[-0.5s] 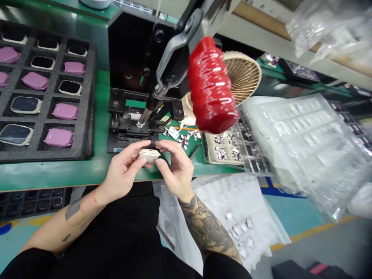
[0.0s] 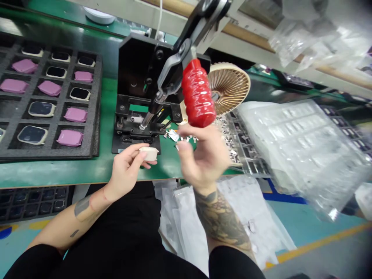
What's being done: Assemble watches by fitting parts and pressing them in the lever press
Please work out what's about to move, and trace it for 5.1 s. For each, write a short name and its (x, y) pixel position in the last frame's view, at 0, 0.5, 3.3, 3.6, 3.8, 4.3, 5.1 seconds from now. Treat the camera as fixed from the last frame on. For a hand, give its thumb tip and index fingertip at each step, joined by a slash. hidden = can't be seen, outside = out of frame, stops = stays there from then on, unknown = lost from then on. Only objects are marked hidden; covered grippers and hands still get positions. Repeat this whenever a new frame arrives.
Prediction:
black tweezers: (193, 159) (193, 159) hidden (212, 157) (217, 158) (190, 160) (187, 155)
cream watch case: (148, 154) (136, 160) hidden hidden hidden hidden hidden
left hand: (148, 151)/(151, 145) (144, 172)/(135, 157) outside (46, 109)/(52, 107) (44, 109)/(51, 107) (44, 105)/(53, 104) (75, 89)/(79, 94)
right hand: (162, 151)/(159, 144) (222, 100)/(178, 48) (199, 163)/(188, 157) (199, 155)/(205, 154) (197, 154)/(206, 153) (175, 162)/(177, 156) (176, 157)/(178, 154)

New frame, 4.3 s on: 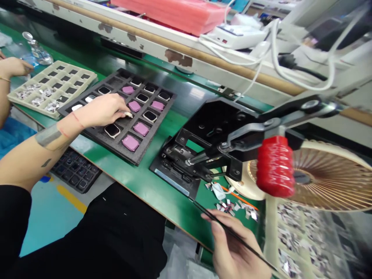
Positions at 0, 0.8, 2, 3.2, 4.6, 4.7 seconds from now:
black tweezers: (232, 234) (230, 226) (236, 249) outside (238, 239) (238, 239)
cream watch case: (150, 115) (155, 113) (182, 191) (180, 201) (186, 203) (186, 206)
left hand: (127, 114)/(130, 115) (150, 112)/(149, 115) (185, 196)/(187, 183) (179, 205)/(182, 189) (185, 208)/(186, 207) (186, 210)/(188, 210)
right hand: (209, 222)/(216, 218) (214, 217)/(218, 216) (214, 228)/(221, 225) outside (319, 258)/(314, 250) (320, 257)/(318, 246)

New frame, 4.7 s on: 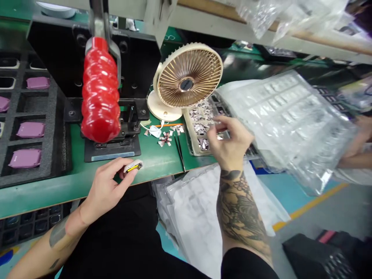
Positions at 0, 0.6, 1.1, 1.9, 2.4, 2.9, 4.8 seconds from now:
cream watch case: (133, 167) (133, 171) (135, 173) (120, 170) (122, 167) (124, 164) (110, 169)
left hand: (136, 169)/(138, 166) (137, 174)/(138, 174) (138, 177)/(139, 174) (124, 171)/(121, 165) unknown
right hand: (213, 128)/(210, 123) (134, 175)/(137, 171) (135, 175)/(140, 168) (124, 185)/(126, 166) (355, 125)/(341, 117) (366, 116)/(347, 102) (128, 146)/(117, 120)

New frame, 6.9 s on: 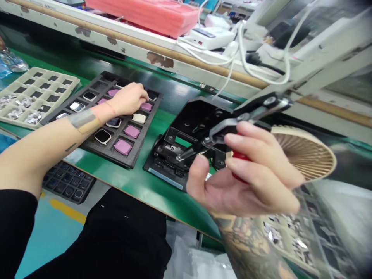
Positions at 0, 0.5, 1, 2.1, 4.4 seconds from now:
red-handled press lever: (244, 153) (190, 130) stops
black tweezers: (238, 220) (238, 220) (254, 243) (208, 211) (230, 217)
cream watch case: (152, 96) (160, 128) (175, 187) (183, 189) (185, 189)
right hand: (197, 154)/(219, 155) (237, 217)/(246, 206) (242, 233)/(251, 227) (203, 207)/(198, 201) unknown

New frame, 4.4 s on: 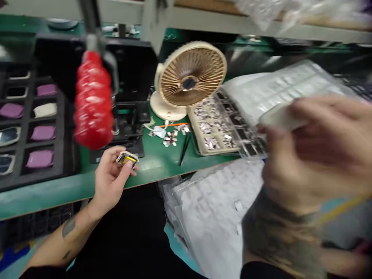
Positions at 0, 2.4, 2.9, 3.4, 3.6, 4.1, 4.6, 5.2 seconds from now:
cream watch case: (127, 160) hidden (117, 167) (111, 160) (110, 159) (107, 157) (114, 160) (101, 168)

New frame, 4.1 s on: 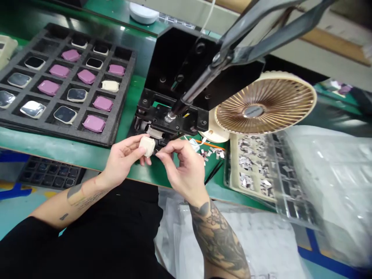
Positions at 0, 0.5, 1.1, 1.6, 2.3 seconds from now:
cream watch case: (155, 133) (155, 133) (153, 131) (159, 145) (175, 150)
cream watch case: (147, 146) (152, 152) (137, 153) (140, 159) hidden
left hand: (149, 148)/(151, 136) (152, 153)/(156, 139) (147, 161)/(149, 143) (141, 163)/(147, 145) (147, 149)/(160, 130)
right hand: (159, 150)/(163, 153) (158, 155)/(164, 157) (160, 149)/(154, 134) (165, 151)/(158, 134) (175, 158)/(175, 143)

